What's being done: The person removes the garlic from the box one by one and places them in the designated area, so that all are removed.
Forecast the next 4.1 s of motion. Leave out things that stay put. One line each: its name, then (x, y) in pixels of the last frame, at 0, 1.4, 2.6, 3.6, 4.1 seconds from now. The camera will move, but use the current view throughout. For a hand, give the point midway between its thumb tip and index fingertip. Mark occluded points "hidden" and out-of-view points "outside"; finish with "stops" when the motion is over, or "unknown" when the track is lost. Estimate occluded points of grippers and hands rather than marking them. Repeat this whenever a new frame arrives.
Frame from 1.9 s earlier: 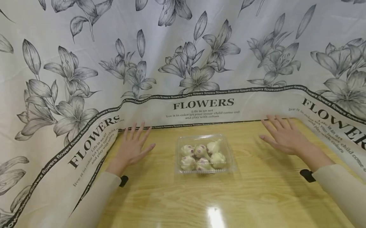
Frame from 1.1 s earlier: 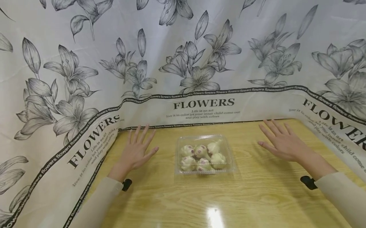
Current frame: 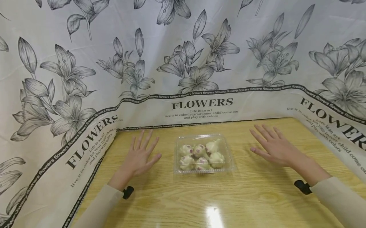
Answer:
left hand: (166, 145) (172, 154) (174, 156) (178, 161) (180, 164)
right hand: (256, 139) (248, 148) (245, 156) (243, 164) (242, 165)

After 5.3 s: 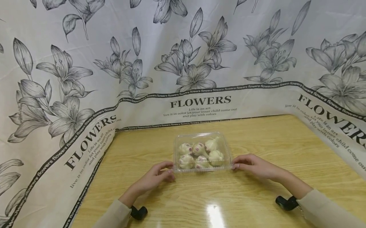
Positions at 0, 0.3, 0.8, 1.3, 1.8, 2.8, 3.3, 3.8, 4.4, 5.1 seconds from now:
left hand: (180, 166) (181, 166) (181, 168) (181, 170) (181, 170) (182, 171) (183, 173) stops

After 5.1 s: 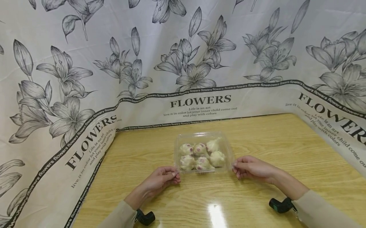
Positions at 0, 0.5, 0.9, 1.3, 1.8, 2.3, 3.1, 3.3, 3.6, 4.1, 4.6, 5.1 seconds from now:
left hand: (184, 173) (184, 174) (184, 174) (183, 173) (180, 161) (183, 157) (187, 156) stops
right hand: (237, 167) (237, 167) (237, 168) (238, 167) (237, 160) (232, 155) (224, 158) (222, 158) (220, 159) (218, 160) stops

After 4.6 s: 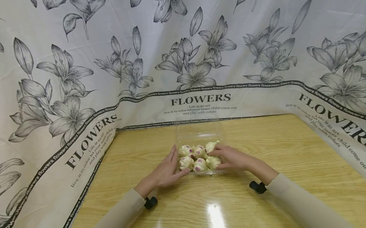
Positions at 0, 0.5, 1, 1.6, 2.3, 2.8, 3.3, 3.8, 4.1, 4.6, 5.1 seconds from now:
white garlic bulb: (214, 163) (215, 162) (214, 159) (217, 150) (229, 143) (234, 141) (236, 138) (236, 137) (237, 138) (238, 134) (239, 133)
right hand: (217, 161) (217, 161) (218, 157) (222, 147) (235, 140) (240, 138) (240, 137) (240, 134) (241, 134) (245, 130) (246, 130)

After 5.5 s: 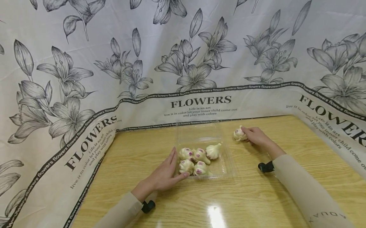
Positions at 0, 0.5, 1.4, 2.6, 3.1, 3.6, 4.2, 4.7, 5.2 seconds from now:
right hand: (247, 131) (247, 131) (251, 131) (241, 138) (234, 142) (229, 144) (225, 148) (220, 153) (216, 157)

